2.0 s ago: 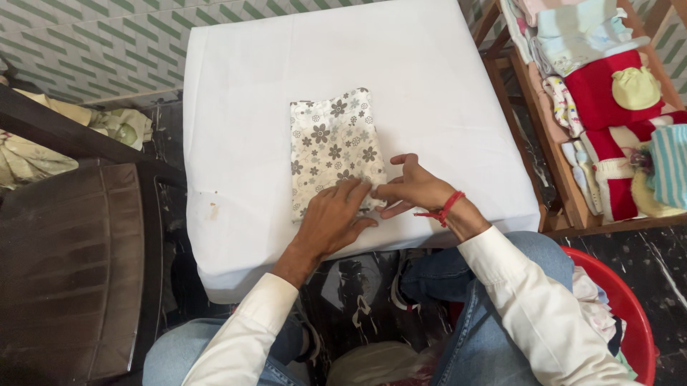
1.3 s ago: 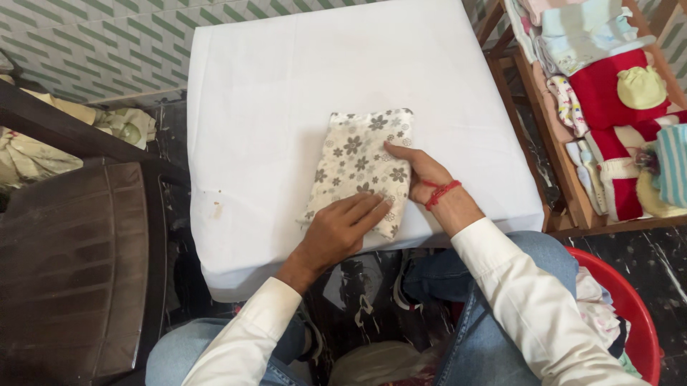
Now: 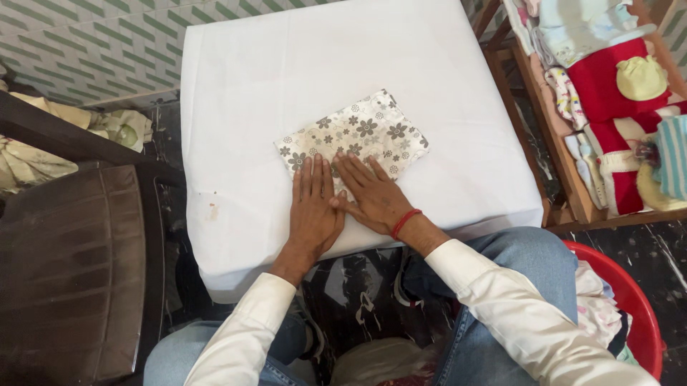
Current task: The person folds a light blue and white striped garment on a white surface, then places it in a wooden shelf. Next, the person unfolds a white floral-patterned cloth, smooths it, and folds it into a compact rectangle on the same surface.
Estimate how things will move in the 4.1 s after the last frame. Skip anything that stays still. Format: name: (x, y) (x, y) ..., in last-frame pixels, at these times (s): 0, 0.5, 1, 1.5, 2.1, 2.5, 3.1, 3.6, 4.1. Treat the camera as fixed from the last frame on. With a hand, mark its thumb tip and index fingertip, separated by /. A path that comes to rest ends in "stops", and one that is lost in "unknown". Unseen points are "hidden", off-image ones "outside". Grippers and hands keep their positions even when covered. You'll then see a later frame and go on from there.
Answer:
left hand: (342, 192)/(324, 160) (345, 192)/(323, 161) (338, 177)/(320, 145) (338, 173)/(315, 144) (343, 173)/(301, 142) (331, 163)/(311, 133) (336, 164)/(310, 135) (337, 171)/(315, 140) (342, 183)/(317, 153)
right hand: (332, 201)/(337, 159) (372, 161)/(400, 129) (336, 163)/(345, 124) (334, 154)/(342, 117) (361, 130)/(381, 96) (323, 155)/(322, 120) (350, 132)/(364, 99) (352, 132)/(367, 94) (348, 169)/(354, 130)

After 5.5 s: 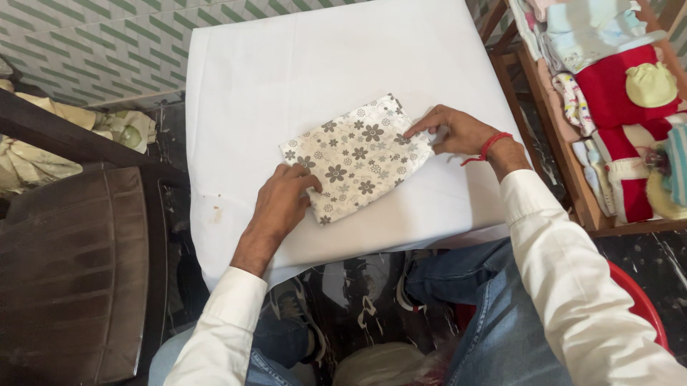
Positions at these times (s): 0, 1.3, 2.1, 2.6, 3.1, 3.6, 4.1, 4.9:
white floral-patterned cloth: (356, 159) (361, 170) (364, 171) (360, 170) (359, 172) (363, 168) (340, 181) (331, 185)
left hand: (308, 202)/(318, 188) (319, 183)/(272, 143) (353, 216)/(328, 157) (354, 217)/(323, 157) (365, 202)/(339, 147) (377, 197)/(349, 146) (312, 136)/(325, 139) (301, 152)/(297, 159)
right hand: (434, 156)/(405, 138) (398, 136)/(409, 115) (336, 178)/(336, 137) (373, 135)/(393, 104) (385, 147)/(418, 128) (387, 142)/(393, 132) (345, 162)/(335, 142) (325, 217)/(316, 149)

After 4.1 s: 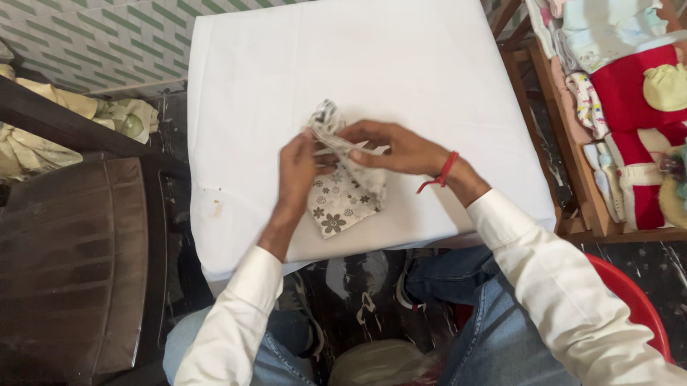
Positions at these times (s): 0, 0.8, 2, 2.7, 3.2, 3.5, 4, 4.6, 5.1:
white floral-patterned cloth: (345, 177) (335, 180) (346, 178) (335, 150) (358, 150) (355, 154) (357, 153) (356, 153) (362, 157)
left hand: (316, 130)/(329, 133) (305, 146)/(301, 153) (319, 145)/(317, 136) (305, 129)/(304, 122) (336, 170)/(318, 165) (338, 173)/(311, 127) (337, 175)/(326, 141) (327, 164)/(299, 134) (337, 178)/(311, 143)
right hand: (351, 158)/(340, 137) (329, 214)/(321, 143) (340, 139)/(351, 131) (354, 184)/(352, 160) (388, 130)/(399, 115) (370, 128)/(384, 92) (340, 162)/(352, 122) (374, 143)/(400, 112) (391, 155)/(392, 132)

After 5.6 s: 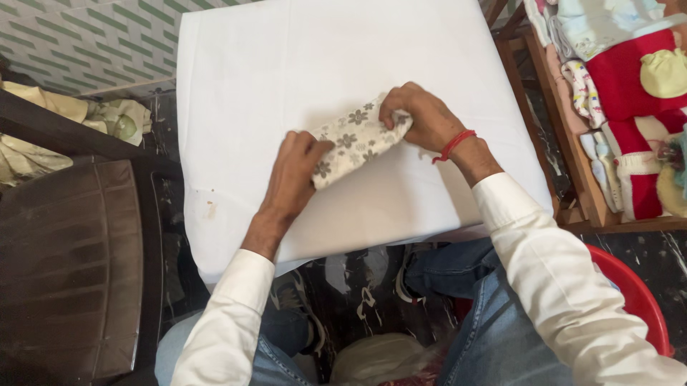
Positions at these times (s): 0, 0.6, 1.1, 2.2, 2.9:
white floral-patterned cloth: (355, 142) (359, 162) (356, 163) (357, 191) (402, 90)
left hand: (314, 173)/(332, 145) (352, 177)/(337, 139) (354, 182)/(333, 141) (347, 197)/(341, 164) (321, 128)/(310, 115)
right hand: (402, 131)/(392, 127) (341, 155)/(337, 116) (345, 155)/(359, 114) (356, 194)/(335, 147) (410, 85)/(414, 73)

